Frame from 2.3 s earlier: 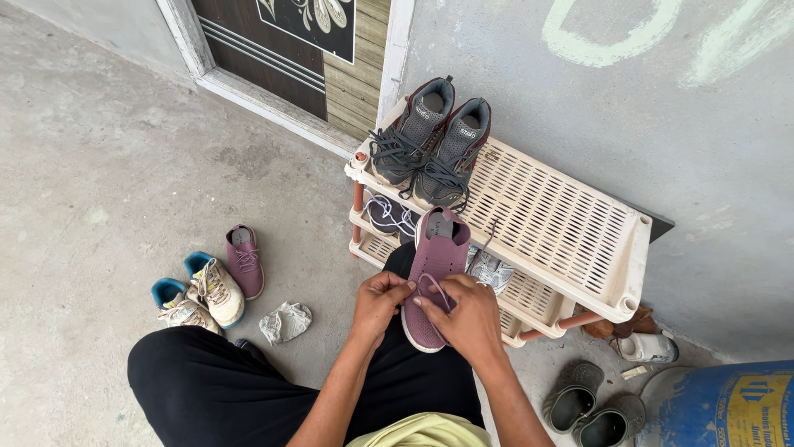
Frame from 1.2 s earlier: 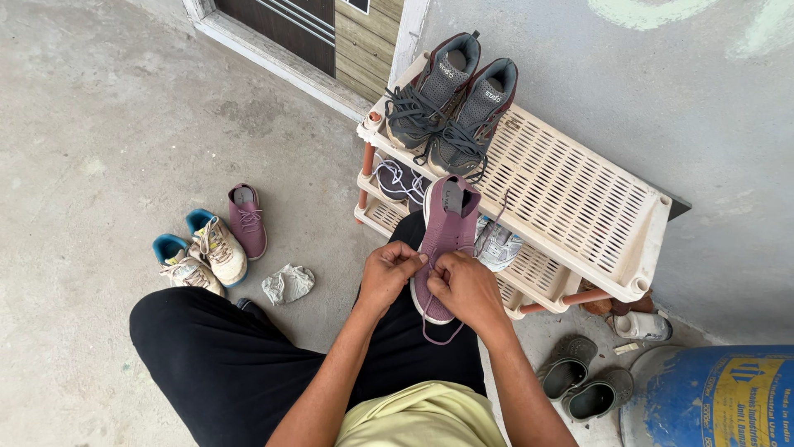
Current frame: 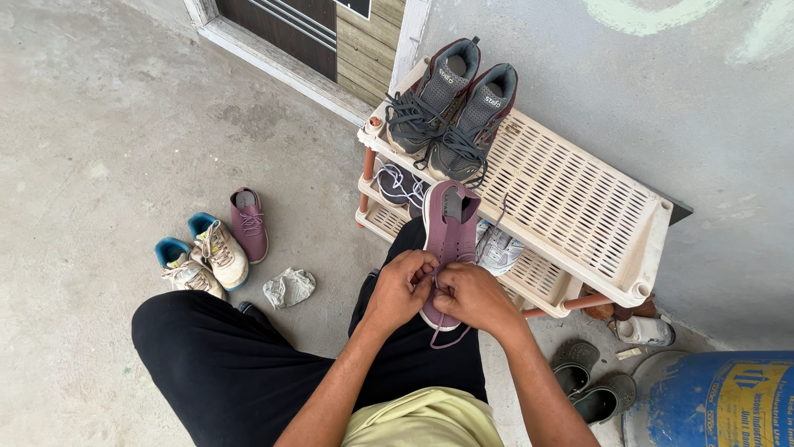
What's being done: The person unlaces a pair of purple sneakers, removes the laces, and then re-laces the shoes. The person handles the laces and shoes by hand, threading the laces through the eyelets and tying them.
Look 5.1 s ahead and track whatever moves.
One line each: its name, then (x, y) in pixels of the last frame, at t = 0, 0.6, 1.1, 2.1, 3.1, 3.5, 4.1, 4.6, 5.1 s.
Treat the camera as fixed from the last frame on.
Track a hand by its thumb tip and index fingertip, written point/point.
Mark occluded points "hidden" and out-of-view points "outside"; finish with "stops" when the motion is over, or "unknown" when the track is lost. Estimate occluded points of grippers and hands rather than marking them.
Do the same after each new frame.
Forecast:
purple shoelace: (439, 288) (452, 293) (462, 279) (465, 283) (442, 269) (454, 266) (452, 260) (438, 280) (382, 295)
left hand: (431, 279)/(437, 264) (433, 278)/(432, 261) (455, 281)/(448, 278) (457, 286)/(453, 283) (424, 270)/(422, 249) (451, 289)/(447, 285) (455, 279)/(453, 273) (443, 291)/(442, 267) (447, 279)/(444, 279)
right hand: (440, 300)/(450, 296) (473, 286)/(471, 286) (461, 278)/(472, 270) (461, 264)/(462, 275) (466, 254)/(470, 275) stops

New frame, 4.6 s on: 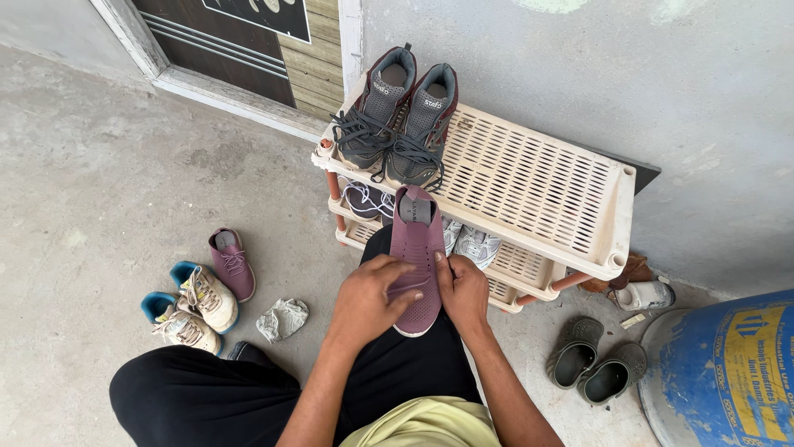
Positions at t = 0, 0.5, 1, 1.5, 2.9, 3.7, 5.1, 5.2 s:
purple knit sneaker: (416, 261) (413, 257) (421, 262) (503, 188) (512, 172) stops
purple shoelace: (408, 287) (354, 311) (397, 262) (383, 270) (407, 240) (362, 326) (506, 256) (520, 249)
left hand: (415, 297)/(410, 273) (421, 283)/(419, 283) (396, 270)/(398, 270) (464, 255)/(458, 218) (384, 254)/(384, 254) (385, 300)/(387, 300) (411, 272)/(419, 243) (434, 329)/(446, 300)
right hand: (438, 254)/(447, 275) (435, 255)/(447, 277) (450, 261)/(459, 282) (526, 198)/(528, 224) (438, 237)/(430, 245) (442, 232)/(430, 231) (506, 244)/(490, 254) (513, 243)/(498, 250)

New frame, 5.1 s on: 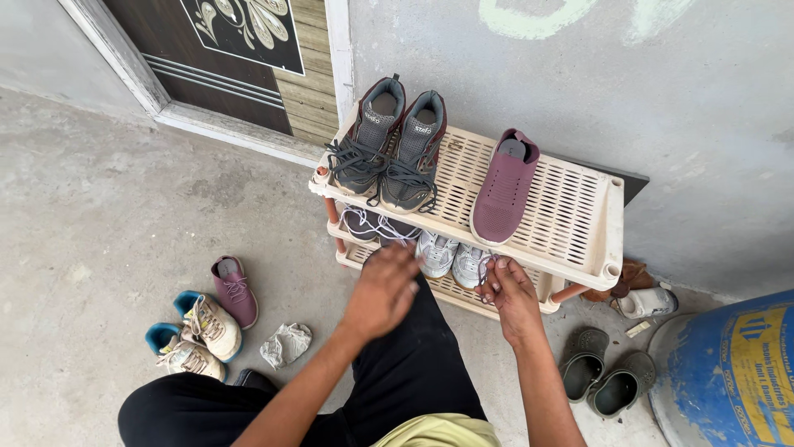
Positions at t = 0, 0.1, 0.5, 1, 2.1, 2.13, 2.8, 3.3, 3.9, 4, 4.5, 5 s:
purple knit sneaker: (504, 189) (504, 189) (504, 189) (504, 189) (503, 186) (503, 187) (459, 232) stops
purple shoelace: (485, 271) (495, 268) (475, 278) (495, 241) (460, 250) stops
purple knit sneaker: (234, 292) (234, 292) (234, 292) (234, 292) (234, 292) (234, 292) (234, 292) (234, 292) (364, 187) (365, 190) (354, 217) (298, 273)
purple shoelace: (236, 288) (236, 288) (236, 288) (236, 288) (236, 288) (236, 288) (236, 288) (236, 288) (236, 288) (236, 288) (360, 216) (301, 271)
left hand: (411, 290)/(417, 261) (437, 346)/(447, 316) (462, 286)/(463, 268) (472, 255)/(476, 248) (478, 244)/(465, 208) (474, 242)/(460, 208) (288, 248)/(311, 243) (266, 169)/(271, 166) (300, 235)/(312, 217) (298, 254)/(312, 232) (306, 257)/(314, 245) (318, 275)/(312, 263)
right hand: (501, 258)/(487, 268) (509, 257)/(495, 265) (474, 270)/(461, 282) (500, 237)/(500, 236) (493, 249)/(521, 222) (493, 248)/(520, 223) (312, 286)/(291, 253) (389, 275)/(392, 254) (364, 215)/(377, 219) (365, 214)/(379, 219) (379, 227)/(387, 229) (353, 275)/(363, 275)

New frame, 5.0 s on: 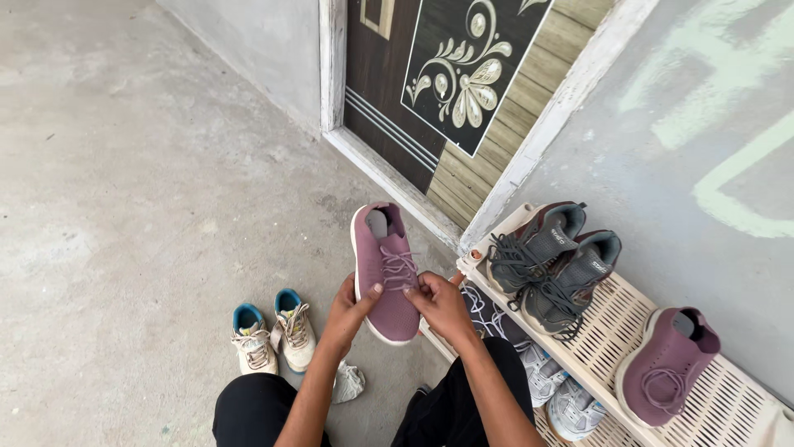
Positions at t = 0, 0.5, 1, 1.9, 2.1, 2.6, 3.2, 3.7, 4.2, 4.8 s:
purple knit sneaker: (386, 272) (378, 333) (373, 330) (317, 328) (299, 336) (273, 350) (273, 349) (278, 364) (264, 372) (282, 364)
purple shoelace: (398, 269) (367, 337) (324, 369) (259, 390) (298, 352) (208, 401) (207, 399) (190, 423) (206, 413) (174, 426)
left hand: (374, 284)/(367, 271) (377, 317)/(381, 306) (368, 315)/(371, 302) (328, 313)/(324, 301) (311, 314)/(317, 304) (305, 318)/(315, 308) (302, 319)/(314, 308) (280, 318)/(317, 305) (324, 342)/(301, 298) (309, 317)/(312, 297)
right hand: (405, 291)/(414, 294) (417, 307)/(416, 293) (495, 272)/(491, 267) (380, 326)/(376, 322) (426, 310)/(394, 287) (338, 313)/(336, 305) (330, 336)/(335, 321) (330, 345)/(339, 341) (342, 327)/(341, 330) (331, 333)/(334, 324)

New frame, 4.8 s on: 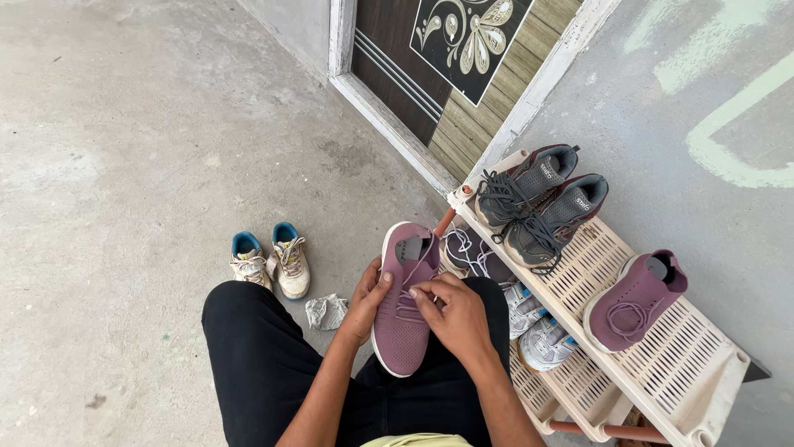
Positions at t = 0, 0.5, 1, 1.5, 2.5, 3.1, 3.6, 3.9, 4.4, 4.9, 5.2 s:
purple knit sneaker: (406, 298) (397, 290) (410, 312) (413, 323) (397, 319) (378, 309) (374, 295) (373, 299) (374, 297) (372, 294) (377, 300)
purple shoelace: (409, 299) (399, 298) (406, 290) (416, 310) (405, 316) (386, 309) (384, 300) (381, 301) (383, 298) (385, 291) (390, 301)
left hand: (390, 273)/(388, 258) (378, 266)/(373, 247) (389, 285)/(391, 268) (400, 297)/(405, 278) (392, 281)/(386, 282) (365, 267)/(364, 269) (371, 271)/(366, 275) (363, 266)/(360, 269) (373, 273)/(368, 277) (382, 294)/(375, 278) (385, 312)/(378, 278)
right hand: (416, 292)/(418, 286) (400, 303)/(403, 300) (413, 298)/(415, 291) (418, 309)/(421, 305) (416, 325)/(419, 310) (401, 326)/(409, 308) (382, 307)/(386, 302) (381, 336)/(387, 334) (378, 305)/(384, 304) (391, 299)/(395, 299) (391, 301)/(395, 300)

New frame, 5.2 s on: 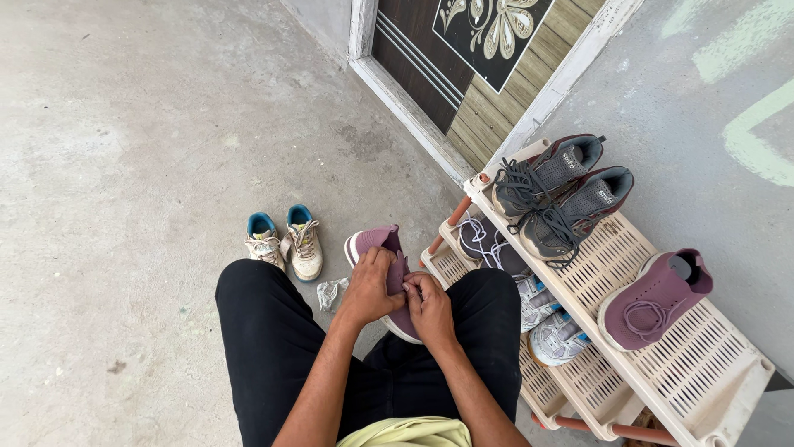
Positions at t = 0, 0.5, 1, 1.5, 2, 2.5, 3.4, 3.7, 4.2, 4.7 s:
purple knit sneaker: (392, 283) (397, 271) (385, 289) (386, 287) (376, 308) (379, 297) (387, 292) (379, 287) (385, 285) (381, 291)
purple shoelace: (404, 284) (401, 286) (394, 285) (393, 291) (380, 308) (380, 300) (389, 304) (380, 301) (390, 297) (388, 305)
left hand: (400, 295)/(394, 261) (391, 290)/(396, 268) (392, 277)/(383, 272) (378, 268)/(373, 269) (380, 264)/(374, 269) (373, 256)/(367, 264) (385, 260)/(377, 266) (369, 249)/(366, 257) (378, 256)/(373, 262) (378, 257)/(373, 263)
right hand: (406, 285)/(410, 284) (401, 293)/(405, 289) (397, 309)/(402, 304) (413, 282)/(418, 271) (402, 289)/(406, 277) (393, 298)/(397, 293) (406, 289)/(413, 289) (403, 329)/(408, 329) (402, 283)/(407, 281) (408, 290)/(408, 291)

